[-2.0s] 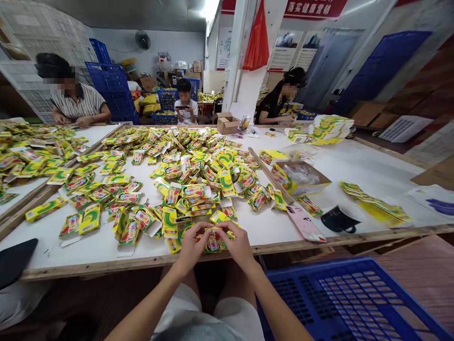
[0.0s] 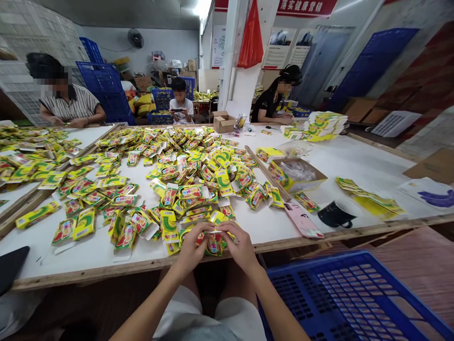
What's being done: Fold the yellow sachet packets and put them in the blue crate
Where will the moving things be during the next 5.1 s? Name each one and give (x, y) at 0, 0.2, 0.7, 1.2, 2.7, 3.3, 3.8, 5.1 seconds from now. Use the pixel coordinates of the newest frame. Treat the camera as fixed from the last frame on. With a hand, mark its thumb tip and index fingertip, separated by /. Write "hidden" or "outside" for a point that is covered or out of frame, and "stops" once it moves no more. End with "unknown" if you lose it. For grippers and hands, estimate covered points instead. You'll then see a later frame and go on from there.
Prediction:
yellow sachet packet: (214, 242) (215, 244) (214, 241) (253, 254) (319, 327) stops
yellow sachet packet: hidden hidden hidden (196, 237) (207, 244) (207, 243) (265, 271) hidden
yellow sachet packet: hidden hidden hidden hidden hidden hidden (187, 237) (198, 245)
left hand: (211, 235)/(215, 229) (213, 237)/(216, 234) (212, 230)/(214, 230) (199, 235)/(200, 221) (204, 238)/(207, 233) (205, 231)/(206, 232) (196, 240)/(200, 232) (196, 236)/(199, 229)
right hand: (221, 233)/(216, 231) (219, 236)/(216, 235) (219, 231)/(218, 231) (258, 246)/(255, 244) (212, 237)/(209, 235) (214, 232)/(212, 233) (259, 247)/(255, 249) (210, 234)/(206, 229)

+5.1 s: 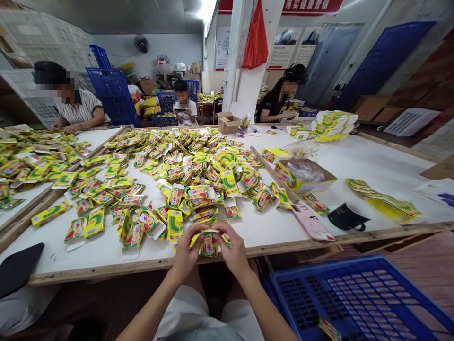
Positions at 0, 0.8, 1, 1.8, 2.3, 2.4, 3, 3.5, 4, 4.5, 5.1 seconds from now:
yellow sachet packet: (209, 242) (209, 246) (209, 247) (248, 259) (328, 299) stops
yellow sachet packet: (175, 224) (175, 224) (175, 224) (176, 227) (178, 232) (178, 230) (211, 239) (209, 243) (210, 243) (208, 243) hidden
left hand: (203, 235)/(206, 229) (206, 241)/(208, 238) (206, 242)/(207, 239) (189, 235)/(183, 219) (161, 251)/(180, 234) (166, 246)/(179, 237) (206, 239)/(205, 227) (204, 238)/(206, 227) (207, 237)/(210, 233) (205, 240)/(210, 235) (193, 242)/(191, 229)
right hand: (217, 234)/(213, 228) (214, 240)/(211, 238) (214, 240)/(212, 240) (252, 248)/(247, 246) (235, 256)/(229, 256) (229, 255)/(223, 256) (219, 242)/(220, 235) (219, 237)/(214, 229) (215, 236)/(213, 234) (215, 238)/(210, 236) (245, 252)/(240, 250)

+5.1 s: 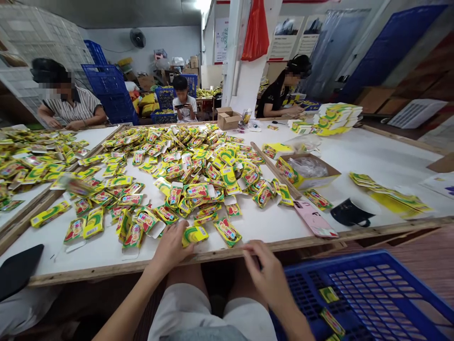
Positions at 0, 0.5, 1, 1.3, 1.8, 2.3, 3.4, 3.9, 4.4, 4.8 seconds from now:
yellow sachet packet: (195, 234) (210, 240) (212, 243) (211, 242) (210, 242) (209, 242) (319, 331) stops
yellow sachet packet: (228, 232) (228, 232) (228, 232) (228, 232) (228, 232) (228, 232) (225, 229) (217, 242) (215, 239) (213, 239)
left hand: (193, 241)/(191, 228) (201, 239)/(198, 226) (204, 239)/(208, 235) (203, 237)/(207, 235) (204, 238)/(208, 234) (205, 233)/(209, 232) (215, 234)/(208, 222) (213, 237)/(214, 233) (212, 234)/(214, 231) (211, 235)/(216, 229)
right hand: (246, 251)/(241, 249) (210, 242)/(217, 228) (218, 236)/(214, 236) (217, 235)/(211, 234) (215, 237)/(209, 232) (215, 233)/(210, 232) (224, 238)/(229, 224) (225, 234)/(224, 223) (225, 229)/(222, 224) (220, 234)/(218, 233)

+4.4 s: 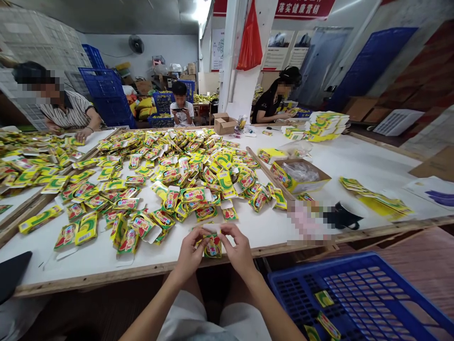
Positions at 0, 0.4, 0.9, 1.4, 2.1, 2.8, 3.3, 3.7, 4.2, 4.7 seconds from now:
yellow sachet packet: (202, 230) (202, 230) (202, 230) (202, 230) (214, 243) (212, 247) (214, 249) (217, 250) (215, 251) (310, 325)
left hand: (209, 238)/(211, 235) (208, 240)/(212, 233) (209, 235)/(212, 231) (207, 239)/(211, 231) (206, 248)/(215, 228) (206, 245)/(209, 236) (207, 240)/(209, 233) (210, 244)/(214, 238) (209, 244)/(214, 238) (195, 201)/(195, 184)
right hand: (222, 233)/(218, 228) (217, 239)/(214, 237) (218, 233)/(216, 233) (228, 239)/(224, 238) (216, 238)/(215, 226) (220, 248)/(221, 235) (223, 238)/(219, 234) (219, 242)/(217, 240) (218, 242)/(214, 239) (281, 258)/(279, 257)

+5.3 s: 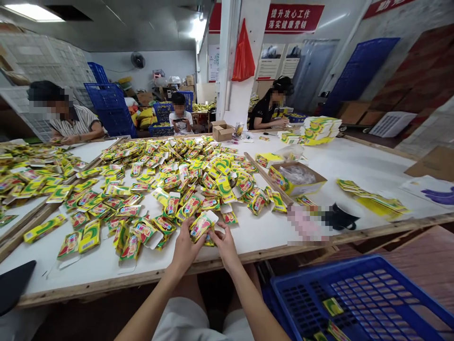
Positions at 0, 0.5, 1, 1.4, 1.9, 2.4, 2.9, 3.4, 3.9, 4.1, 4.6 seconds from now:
yellow sachet packet: (202, 225) (203, 234) (208, 245) (208, 245) (210, 246) (210, 245) (307, 294) stops
yellow sachet packet: hidden (237, 229) (237, 229) (237, 229) (237, 229) (237, 229) (236, 230) (220, 237) (210, 244) stops
left hand: (202, 234)/(194, 218) (209, 242)/(197, 225) (207, 246)/(204, 231) (206, 234)/(207, 226) (209, 238)/(212, 234) (209, 241)/(212, 237) (231, 237)/(227, 221) (217, 237)/(215, 224) (206, 237)/(205, 226) (207, 238)/(208, 229) (210, 234)/(212, 232)
right hand: (212, 230)/(219, 224) (214, 235)/(218, 225) (214, 240)/(213, 230) (215, 233)/(212, 227) (215, 237)/(214, 236) (215, 239)/(212, 237) (259, 236)/(261, 232) (229, 240)/(229, 227) (216, 233)/(213, 225) (217, 235)/(213, 229) (215, 233)/(213, 232)

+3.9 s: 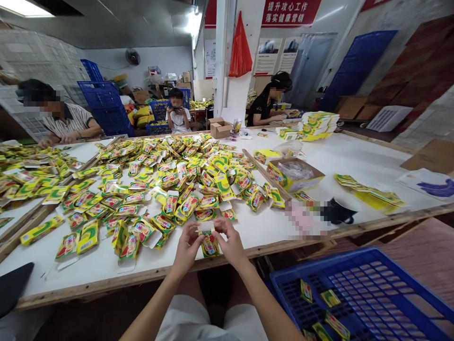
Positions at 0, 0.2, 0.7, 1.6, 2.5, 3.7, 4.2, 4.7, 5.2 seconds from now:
yellow sachet packet: (187, 207) (187, 207) (187, 207) (189, 204) (209, 247) (209, 246) (244, 267) (287, 292) (287, 292)
yellow sachet packet: hidden hidden hidden hidden (186, 216) (186, 216) (184, 217) (206, 240) (202, 243)
left hand: (205, 234)/(203, 223) (206, 235)/(207, 226) (209, 232)/(211, 229) (192, 208)/(186, 195) (206, 240)/(210, 233) (205, 240)/(208, 235) (189, 219)/(186, 213) (202, 243)/(199, 228) (196, 239)/(198, 232)
right hand: (215, 230)/(211, 222) (216, 232)/(211, 226) (214, 230)/(212, 230) (278, 249)/(276, 249) (215, 239)/(213, 232) (213, 239)/(209, 238) (273, 252)/(271, 253) (213, 235)/(213, 227) (207, 233)/(202, 231)

